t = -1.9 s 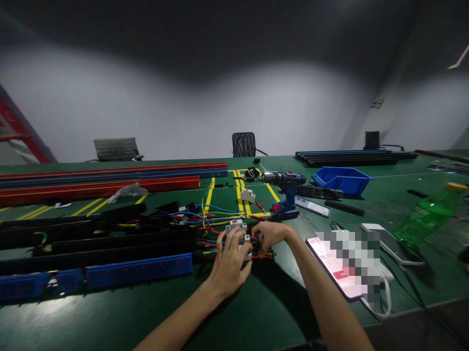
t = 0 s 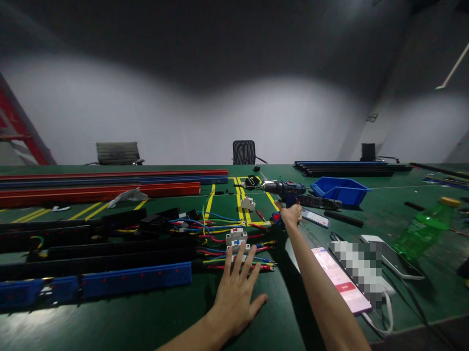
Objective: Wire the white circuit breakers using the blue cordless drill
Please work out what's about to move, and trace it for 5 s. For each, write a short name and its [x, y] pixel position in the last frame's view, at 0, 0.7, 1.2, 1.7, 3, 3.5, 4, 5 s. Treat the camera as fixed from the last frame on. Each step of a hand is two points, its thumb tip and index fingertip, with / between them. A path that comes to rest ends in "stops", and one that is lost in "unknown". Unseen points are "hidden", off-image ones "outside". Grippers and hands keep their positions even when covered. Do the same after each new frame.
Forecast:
blue cordless drill: [289, 193] hidden hidden hidden hidden [264, 203] [265, 204] [267, 205]

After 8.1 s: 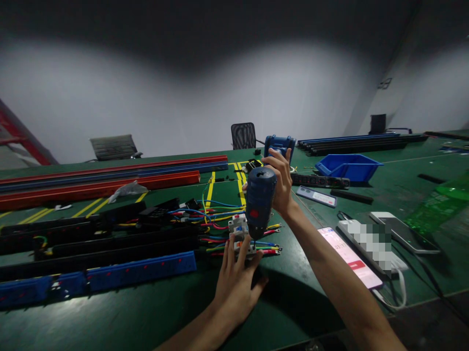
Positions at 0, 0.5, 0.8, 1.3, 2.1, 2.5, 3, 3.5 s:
blue cordless drill: [263, 191] [262, 191] [263, 191] [262, 190] [257, 188] [256, 189] [261, 186] [284, 172]
right hand: [264, 175]/[260, 166] [264, 175]/[260, 166] [264, 175]/[261, 165] [264, 175]/[262, 166] [265, 174]/[264, 166] [264, 174]/[263, 166] [258, 174]/[268, 161] [277, 168]/[285, 164]

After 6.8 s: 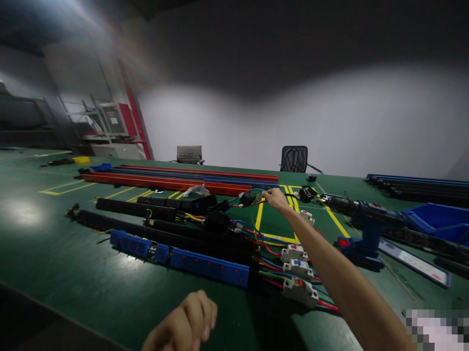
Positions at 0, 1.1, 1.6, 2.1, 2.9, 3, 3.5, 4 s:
black socket strip with colored wires: [199, 204] [182, 201] [146, 203] [110, 228] [124, 263] [122, 268] [111, 280] [113, 283]
black rectangular plastic frame: hidden hidden hidden [166, 278] [130, 316] [130, 316] [130, 316] [125, 327]
left hand: outside [176, 193]/[185, 195] unknown
right hand: [263, 192]/[265, 199] [269, 177]/[263, 186] [290, 211]/[280, 206] [328, 311]/[311, 289] [282, 312]/[278, 322] [279, 312]/[278, 325] [280, 311]/[277, 316] [309, 343]/[297, 326]

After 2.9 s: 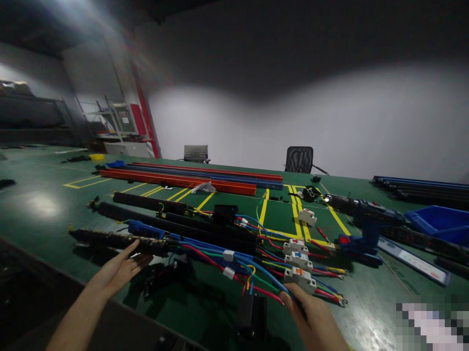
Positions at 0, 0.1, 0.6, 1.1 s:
black socket strip with colored wires: [147, 245] [145, 249] [143, 253] [144, 254]
black rectangular plastic frame: [161, 277] [161, 277] [161, 277] [153, 291]
left hand: [142, 245]/[149, 242] [140, 249]/[148, 245] [151, 298]/[154, 261] [146, 310]/[161, 274]
right hand: [281, 290]/[277, 299] [279, 290]/[278, 302] [280, 293]/[277, 298] [305, 319]/[294, 306]

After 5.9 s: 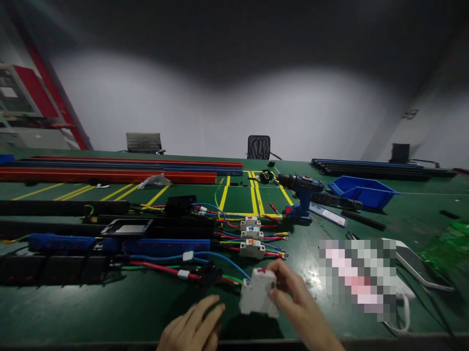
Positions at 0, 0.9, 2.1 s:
white circuit breaker with red switch: [259, 293] [254, 264] [254, 266]
left hand: [213, 314]/[226, 300] [216, 282]/[231, 267] [226, 272]/[234, 262]
right hand: [271, 286]/[266, 278] [264, 269]/[258, 258] [263, 267]/[258, 260]

